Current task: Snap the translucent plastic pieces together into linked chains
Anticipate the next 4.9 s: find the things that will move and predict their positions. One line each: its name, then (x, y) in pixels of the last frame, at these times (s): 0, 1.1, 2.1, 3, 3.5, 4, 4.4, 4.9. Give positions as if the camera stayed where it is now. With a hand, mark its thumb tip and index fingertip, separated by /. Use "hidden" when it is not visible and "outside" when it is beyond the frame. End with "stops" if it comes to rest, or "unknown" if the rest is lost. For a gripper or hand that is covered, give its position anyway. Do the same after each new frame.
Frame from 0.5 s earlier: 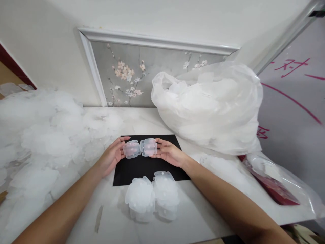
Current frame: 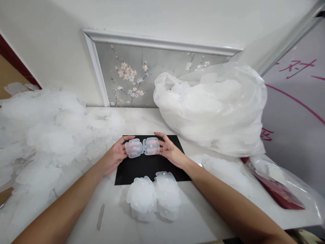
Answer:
translucent plastic piece: (134, 148) (133, 144) (133, 146) (134, 147) (136, 149) (142, 191) hidden hidden
translucent plastic piece: (151, 146) (152, 145) (154, 146) (154, 147) (158, 151) (165, 186) hidden hidden
left hand: (128, 158)/(133, 138) (133, 149)/(133, 140) (126, 137)/(133, 141) (129, 138)/(134, 144) (131, 142)/(135, 146) (144, 185)/(150, 167) (116, 149)/(116, 151) (121, 137)/(121, 141)
right hand: (161, 156)/(155, 134) (156, 150)/(152, 140) (161, 135)/(156, 141) (160, 136)/(158, 143) (159, 144)/(161, 147) (149, 151)/(149, 150) (142, 131)/(141, 132) (152, 143)/(150, 138)

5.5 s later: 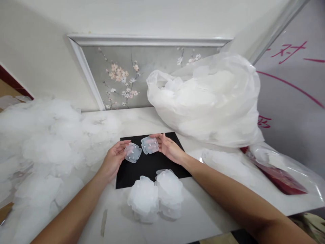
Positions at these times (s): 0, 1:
left hand: (131, 151)/(131, 143) (126, 158)/(135, 145)
right hand: (162, 132)/(151, 139) (153, 148)/(148, 136)

